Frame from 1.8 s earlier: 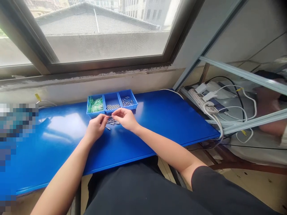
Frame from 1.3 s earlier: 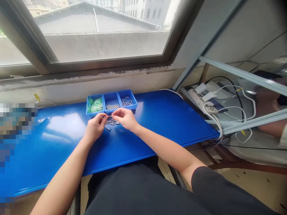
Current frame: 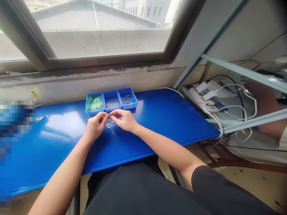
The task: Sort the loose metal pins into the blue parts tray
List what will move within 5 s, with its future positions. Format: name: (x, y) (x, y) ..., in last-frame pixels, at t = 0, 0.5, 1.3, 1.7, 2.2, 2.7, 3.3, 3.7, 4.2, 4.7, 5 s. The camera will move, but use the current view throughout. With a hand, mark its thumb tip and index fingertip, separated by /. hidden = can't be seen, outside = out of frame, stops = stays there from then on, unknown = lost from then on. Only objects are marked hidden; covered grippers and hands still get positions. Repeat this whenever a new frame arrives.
right hand: (111, 117)/(109, 116) (110, 116)/(111, 113) (110, 114)/(113, 114) (124, 103)/(125, 101) (122, 103)/(123, 101) (114, 119)/(112, 118) (116, 122)/(111, 120) (116, 122)/(111, 121) (115, 119)/(112, 118) (113, 117)/(111, 116) (113, 117)/(111, 116)

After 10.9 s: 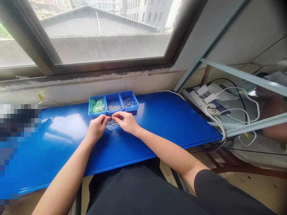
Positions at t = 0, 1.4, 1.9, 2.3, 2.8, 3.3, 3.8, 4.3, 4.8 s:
small metal pin: (111, 116) (112, 117) (111, 117) (111, 116) (111, 117) (112, 118) (112, 118) (114, 116) (121, 109)
right hand: (113, 118)/(111, 118) (113, 117)/(112, 118) (113, 118)/(111, 118) (113, 118)/(112, 118) (113, 118)/(112, 118) (113, 118)/(112, 118) (112, 118)/(113, 120) (112, 114)/(116, 124) (119, 107)/(120, 116)

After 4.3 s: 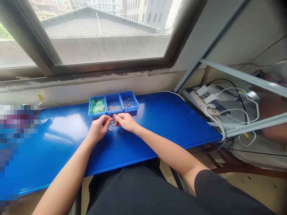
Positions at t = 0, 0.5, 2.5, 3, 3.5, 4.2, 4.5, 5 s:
small metal pin: (114, 116) (121, 109) hidden hidden hidden hidden hidden hidden
right hand: (112, 114)/(116, 124) (119, 107)/(120, 116) unknown

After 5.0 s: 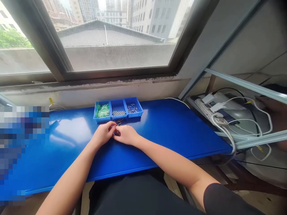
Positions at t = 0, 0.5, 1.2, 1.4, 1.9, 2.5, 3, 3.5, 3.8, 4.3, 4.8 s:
small metal pin: (114, 134) (116, 128) (115, 123) stops
right hand: (114, 136)/(116, 135) (117, 127)/(118, 129) (118, 123)/(117, 123) stops

